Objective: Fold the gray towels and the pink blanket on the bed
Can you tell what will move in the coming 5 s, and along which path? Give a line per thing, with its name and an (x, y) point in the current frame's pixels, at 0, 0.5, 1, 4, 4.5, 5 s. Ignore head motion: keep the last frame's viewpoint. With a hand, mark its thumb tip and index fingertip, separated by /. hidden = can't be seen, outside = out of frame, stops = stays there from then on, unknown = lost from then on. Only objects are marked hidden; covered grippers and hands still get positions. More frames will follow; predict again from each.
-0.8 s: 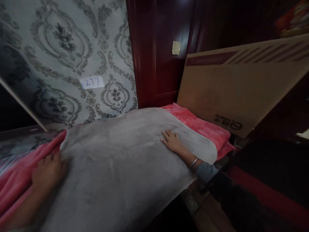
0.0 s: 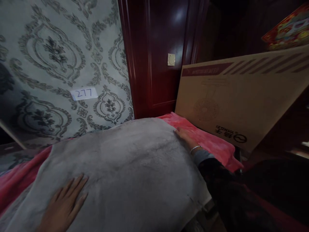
gray towel: (123, 171) (127, 166) (123, 172) (135, 182) (128, 199) (132, 187)
left hand: (84, 196)/(85, 180) (80, 201)/(84, 180) (83, 195)/(86, 177) outside outside (88, 188)/(86, 175)
right hand: (174, 130)/(176, 130) (173, 127)/(174, 129) (149, 152)/(146, 142) unknown

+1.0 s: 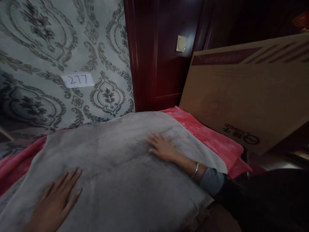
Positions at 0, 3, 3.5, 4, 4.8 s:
gray towel: (121, 169) (133, 181) (125, 199) (130, 186) (132, 179)
left hand: (77, 192)/(81, 172) outside outside (81, 186)/(80, 171) (51, 189)/(49, 180)

